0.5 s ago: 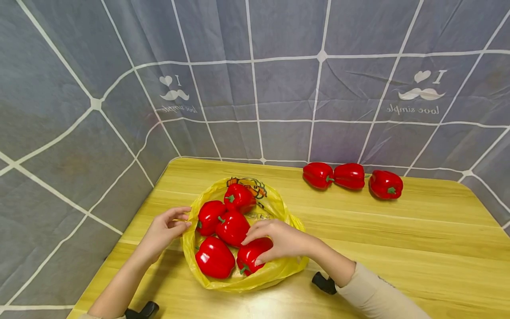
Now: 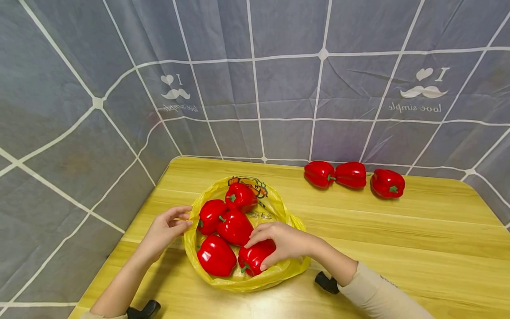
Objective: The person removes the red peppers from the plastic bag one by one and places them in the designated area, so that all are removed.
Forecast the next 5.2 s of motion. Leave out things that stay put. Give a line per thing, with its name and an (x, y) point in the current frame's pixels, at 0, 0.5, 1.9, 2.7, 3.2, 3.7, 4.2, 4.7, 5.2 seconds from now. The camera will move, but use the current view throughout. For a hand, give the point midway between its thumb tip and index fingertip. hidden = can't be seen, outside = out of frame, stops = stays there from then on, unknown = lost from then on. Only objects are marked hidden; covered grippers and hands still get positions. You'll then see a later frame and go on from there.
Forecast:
red bell pepper: (257, 257) (258, 257) (265, 232) (299, 199) (321, 199) (326, 202) (325, 200) (324, 193) (323, 192)
right hand: (250, 260) (253, 260) (258, 232) (298, 199) (319, 198) (321, 199) (319, 198) (320, 190) (319, 189)

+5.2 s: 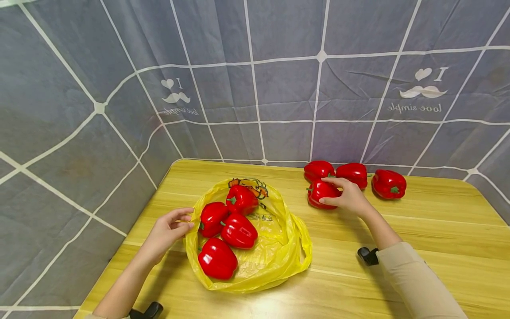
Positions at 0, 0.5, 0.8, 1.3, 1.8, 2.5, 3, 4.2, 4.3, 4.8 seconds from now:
right hand: (320, 190) (318, 190) (320, 188) (313, 181) (282, 178) (240, 186) (230, 193) (234, 206) stops

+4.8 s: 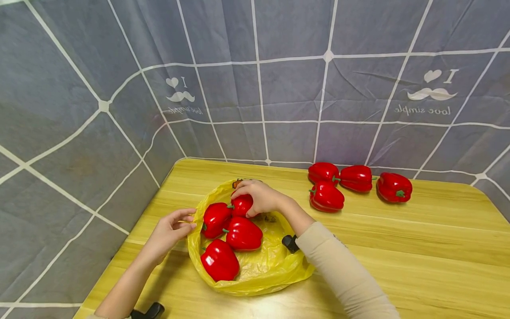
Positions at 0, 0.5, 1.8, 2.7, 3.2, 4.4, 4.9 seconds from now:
red bell pepper: (243, 205) (243, 202) (250, 191) (280, 190) (305, 190) (358, 198) (368, 205)
right hand: (236, 207) (235, 204) (242, 191) (271, 191) (295, 192) (348, 198) (359, 202)

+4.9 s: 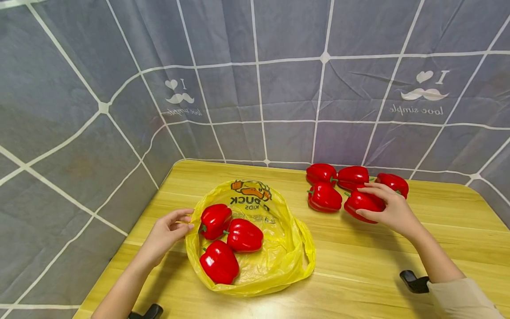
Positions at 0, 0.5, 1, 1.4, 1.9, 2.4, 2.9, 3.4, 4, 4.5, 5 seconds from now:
right hand: (356, 202) (356, 204) (353, 200) (353, 199) (352, 198) (353, 197) (353, 194) (341, 190) (310, 196) (280, 215) (256, 229)

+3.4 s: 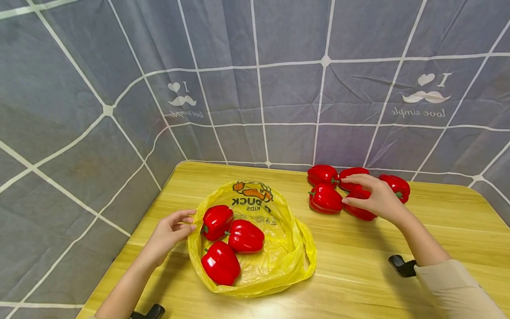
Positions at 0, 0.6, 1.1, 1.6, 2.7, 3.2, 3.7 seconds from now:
right hand: (342, 192) (311, 198) (281, 217) (257, 230) (241, 245) stops

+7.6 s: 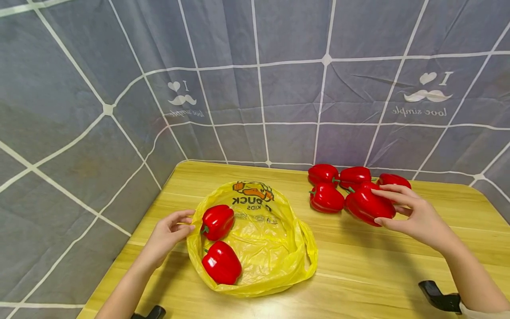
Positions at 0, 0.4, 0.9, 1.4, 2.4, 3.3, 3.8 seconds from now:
red bell pepper: (371, 204) (390, 205) (402, 208) (407, 211) (402, 211) stops
right hand: (372, 206) (391, 208) (403, 207) (407, 209) (401, 210) (400, 202) (377, 181)

